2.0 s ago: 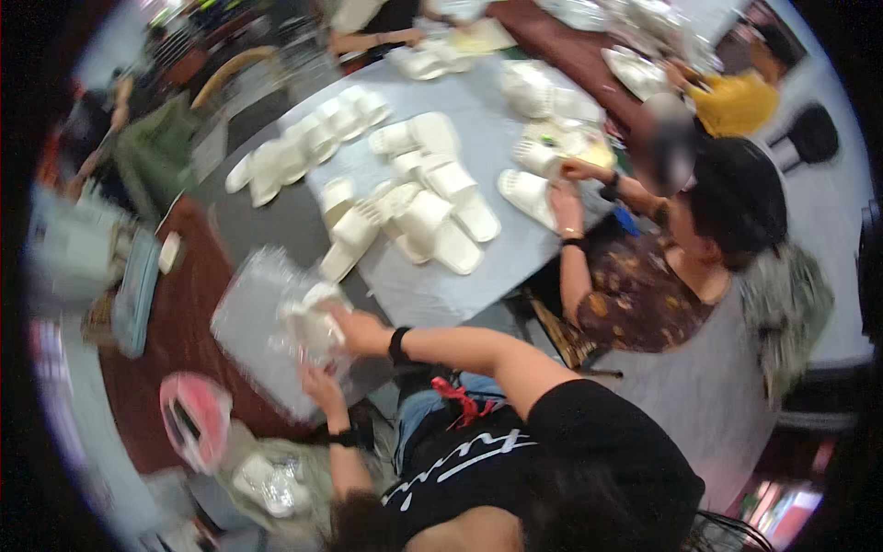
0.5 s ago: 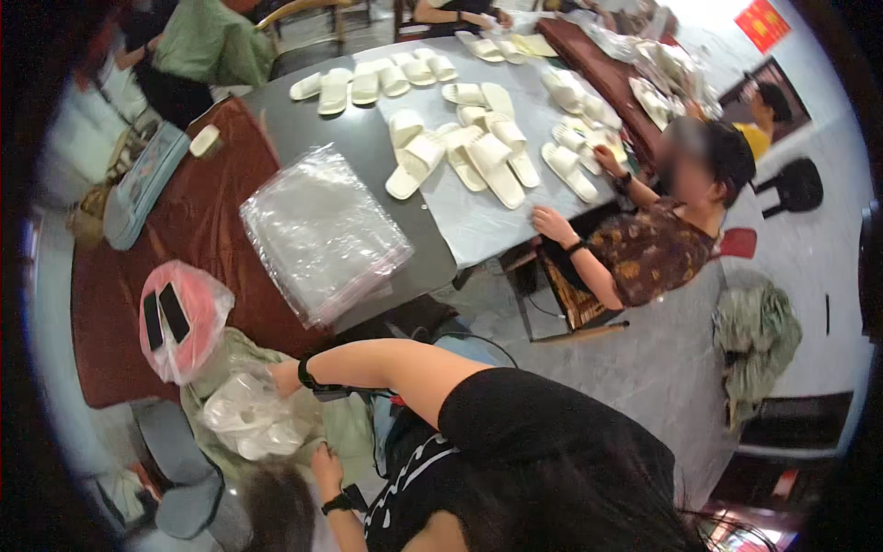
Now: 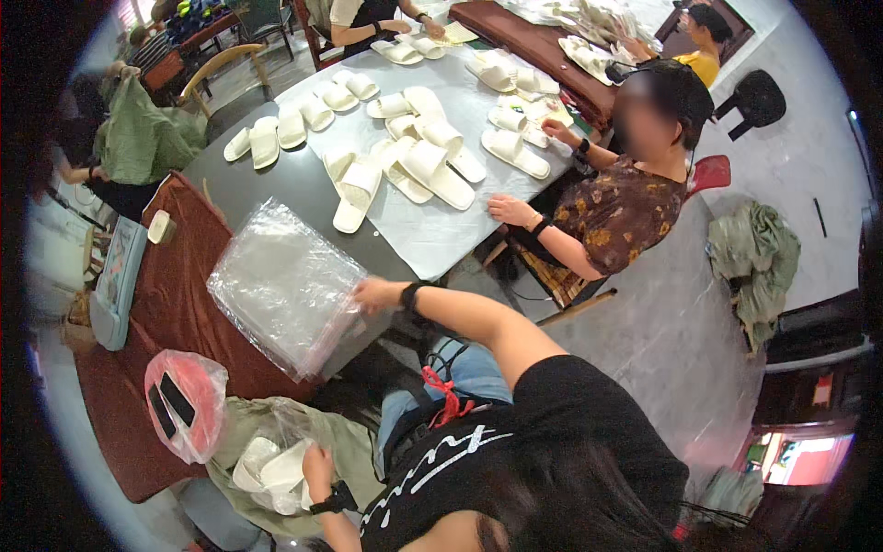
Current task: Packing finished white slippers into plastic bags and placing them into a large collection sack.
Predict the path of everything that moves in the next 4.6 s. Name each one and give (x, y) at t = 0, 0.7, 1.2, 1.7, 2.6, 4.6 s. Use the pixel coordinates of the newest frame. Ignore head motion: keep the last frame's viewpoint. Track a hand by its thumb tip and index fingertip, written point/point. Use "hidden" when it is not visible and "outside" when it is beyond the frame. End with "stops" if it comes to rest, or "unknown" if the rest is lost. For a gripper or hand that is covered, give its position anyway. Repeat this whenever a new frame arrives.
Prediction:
pair of white slippers: (430, 171) (430, 171) (426, 151) (418, 140) (365, 253) (369, 280)
large green sack: (292, 465) (263, 432) stops
left hand: (332, 452)/(324, 453) (350, 337)/(328, 321) unknown
right hand: (354, 301)/(355, 303) (426, 201)/(429, 202) (426, 163)/(443, 165) (431, 149)/(428, 150) (365, 241)/(358, 253) (397, 214)/(401, 211)

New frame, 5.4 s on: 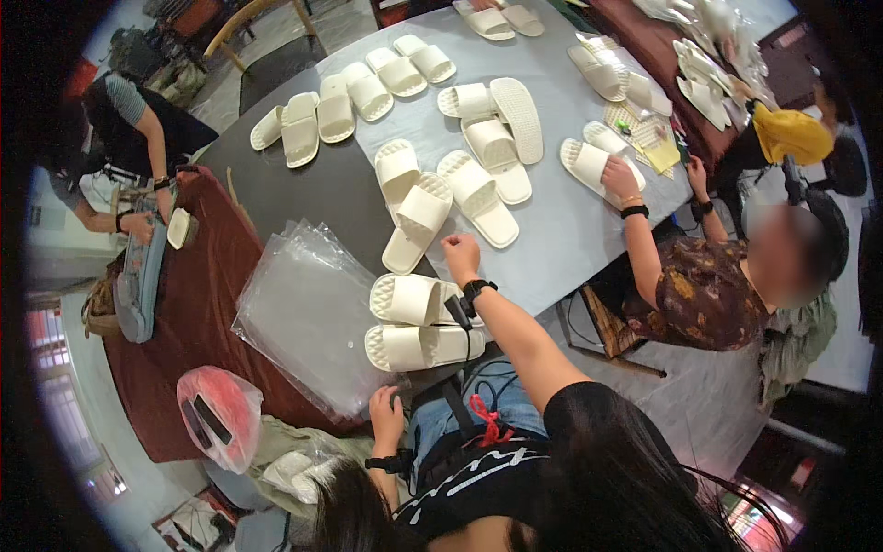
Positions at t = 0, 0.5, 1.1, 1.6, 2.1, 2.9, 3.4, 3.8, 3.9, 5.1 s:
left hand: (397, 400)/(395, 390) (390, 377)/(389, 369) (391, 376)/(383, 366) (393, 362)/(380, 349) (409, 339)/(396, 330) (387, 368)/(372, 362) (381, 364)/(370, 349) (367, 381)/(354, 362) (365, 379)/(353, 361) (371, 376)/(353, 362)
right hand: (446, 241)/(448, 243) (518, 254)/(519, 257) (589, 106)/(585, 108) (651, 170)/(648, 172) (647, 170)/(647, 172) (511, 173)/(499, 178) (459, 312)/(461, 307) (431, 307)/(430, 294) (450, 286)/(449, 275) (400, 304)/(390, 315)

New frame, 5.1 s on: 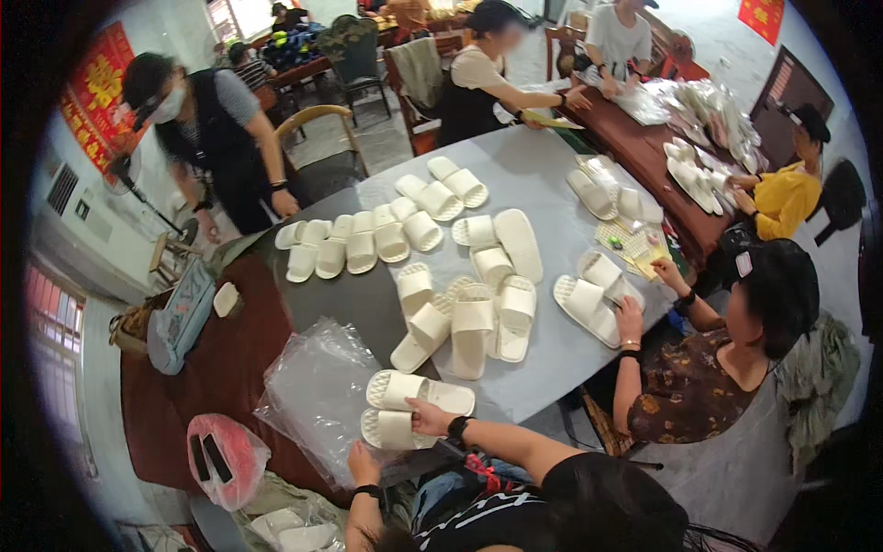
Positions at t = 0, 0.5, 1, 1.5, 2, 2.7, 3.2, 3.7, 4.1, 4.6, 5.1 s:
pair of white slippers: (411, 411) (418, 395) (440, 423) (447, 397) (446, 394) (409, 382) (376, 381) (374, 409) (399, 426) (366, 434) (320, 533)
clear plastic bag: (326, 400) (335, 389) (334, 393) (335, 392) (335, 397) (353, 372) (360, 390) (366, 413) (396, 423) (365, 429) (322, 531)
large green sack: (292, 519) (292, 519) (292, 519) (292, 519) (292, 519) (292, 519) (292, 519) (292, 519) (292, 519) outside outside
left hand: (374, 456)/(360, 442) (366, 427)/(366, 421) (381, 407)/(383, 400) (394, 408)/(390, 396) (364, 398)/(363, 388) (405, 416)/(404, 394) (382, 435)/(392, 418) (350, 403)/(357, 388) (369, 412)/(374, 400) (352, 519)/(321, 519) outside/(378, 550)
right hand: (406, 397)/(397, 406) (440, 377)/(433, 384) (438, 404)/(444, 412) (441, 379)/(446, 390) (456, 370)/(457, 377) (427, 384)/(411, 386) (374, 408)/(360, 391) (402, 395)/(397, 350) (409, 424)/(380, 370) (382, 401)/(366, 401) (322, 520)/(314, 521)

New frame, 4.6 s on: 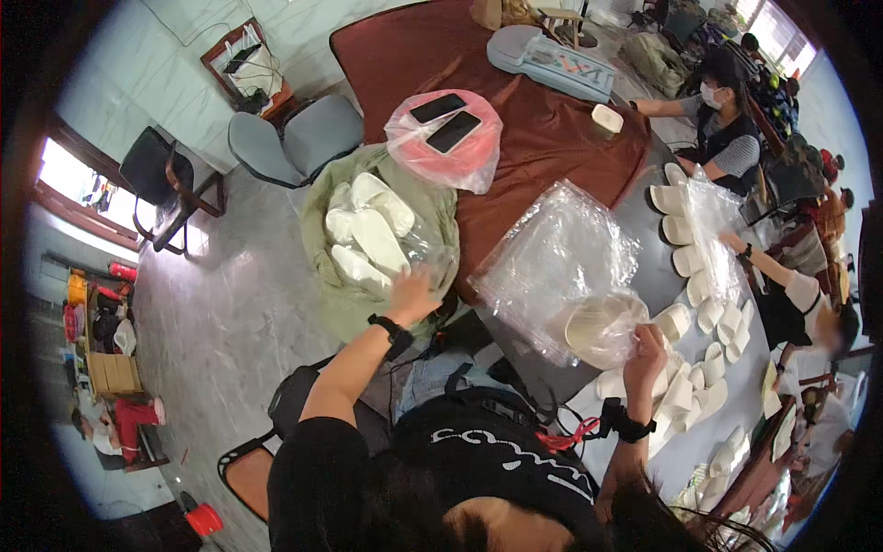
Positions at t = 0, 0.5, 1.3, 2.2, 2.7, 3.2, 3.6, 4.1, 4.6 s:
pair of white slippers: (604, 331) (404, 262) (385, 254) stops
clear plastic bag: (606, 327) (406, 264) (385, 254) stops
pair of white slippers: (642, 381) (642, 381) (642, 381) (621, 371) (606, 388) (608, 415) (587, 405) (592, 389) (563, 368)
large green sack: (378, 246) (365, 230) (390, 225) (396, 216) stops
left hand: (439, 300)/(428, 264) (383, 327)/(391, 324) (434, 310)/(445, 292) (503, 321)/(521, 303) (498, 318)/(516, 303) (501, 320)/(519, 304) (499, 320)/(520, 303) (501, 315)/(518, 291) (524, 303)/(536, 294)
right hand: (640, 342)/(639, 327) (435, 269)/(428, 259) (532, 344)/(535, 344) (640, 374)/(635, 370) (626, 391)/(620, 384) (614, 404)/(612, 407) (592, 408)/(596, 414) (604, 380)/(602, 373) (582, 367)/(574, 364)

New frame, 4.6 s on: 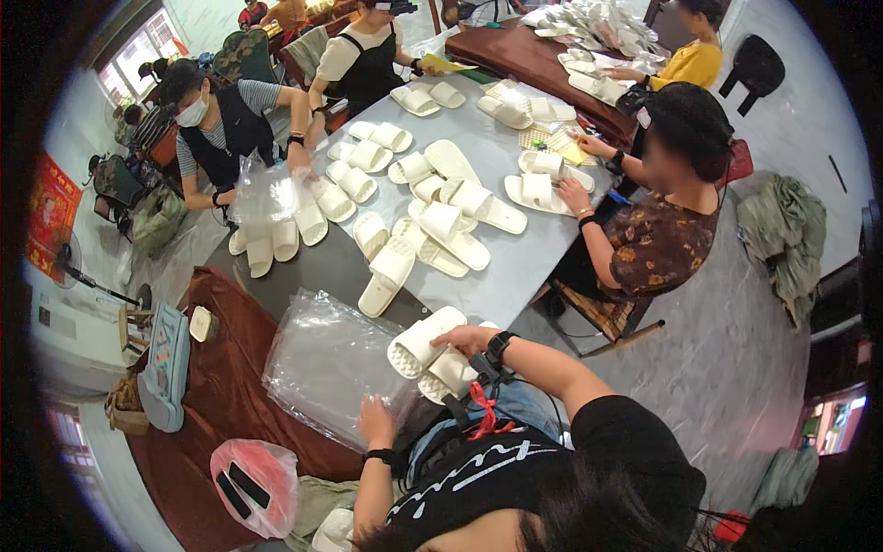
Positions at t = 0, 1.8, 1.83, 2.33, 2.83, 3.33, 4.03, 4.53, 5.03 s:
pair of white slippers: (439, 355) (351, 412) (353, 415) (348, 453) (421, 396) (397, 480) (366, 536) (377, 526) (361, 540)
clear plastic bag: (335, 367) (347, 412) (350, 415) (354, 437) (415, 386) (393, 467) (367, 532) (376, 527) (361, 540)
large green sack: (320, 516) (320, 516) (320, 516) (320, 516) (320, 516) (364, 532) (355, 531) (356, 534) (363, 534)
left hand: (385, 406)/(374, 395) (336, 407)/(336, 393) (327, 411)/(329, 398) (331, 439)/(339, 429) (398, 430)/(368, 424) (421, 500)/(405, 510) (438, 521)/(429, 511) (434, 523)/(425, 509) (396, 511)/(387, 507)
right hand: (431, 343)/(432, 347) (367, 405)/(345, 397) (366, 405)/(343, 395) (380, 425)/(335, 392) (433, 327)/(423, 327) (385, 416)/(379, 419) (401, 508)/(395, 503) (403, 515)/(402, 509) (363, 403)/(359, 398)

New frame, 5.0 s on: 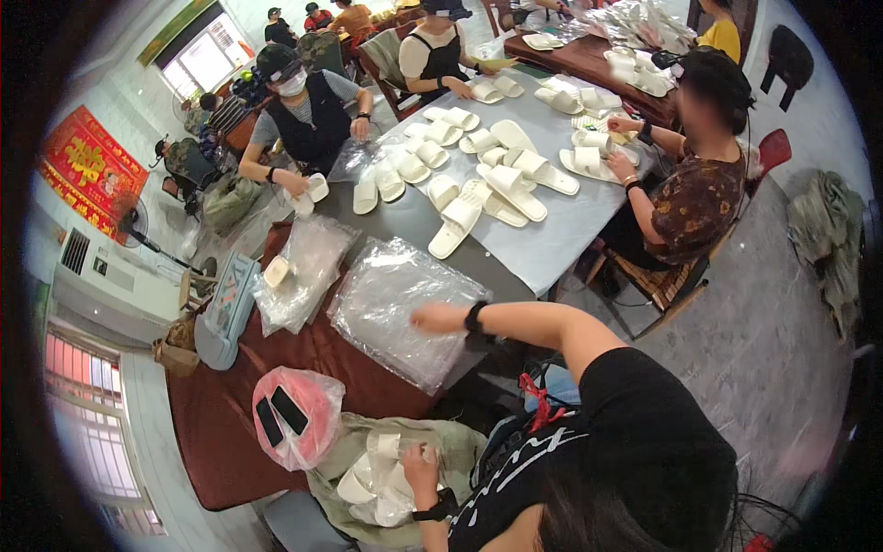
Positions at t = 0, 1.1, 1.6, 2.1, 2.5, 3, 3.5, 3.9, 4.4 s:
pair of white slippers: (506, 196) (494, 216) (493, 214) (485, 245) (472, 270) (458, 259) (465, 273) (466, 283) (461, 281)
large green sack: (393, 480) hidden (370, 441) (370, 441) (370, 441) (370, 441) (370, 441) (370, 441) hidden
left hand: (434, 451)/(426, 446) (466, 366)/(447, 354) (468, 364)/(449, 351) (471, 367)/(460, 349) (467, 362)/(461, 345) (466, 366)/(462, 348) (472, 363)/(463, 345) (471, 369)/(465, 354) (474, 378)/(459, 356)
right hand: (423, 327)/(420, 323) (529, 180)/(519, 184) (526, 185)/(521, 192) (503, 236)/(497, 251) (485, 242)/(483, 250) (454, 233)/(456, 240) (495, 305)/(490, 299) (465, 303)/(468, 303) (450, 284)/(461, 268)

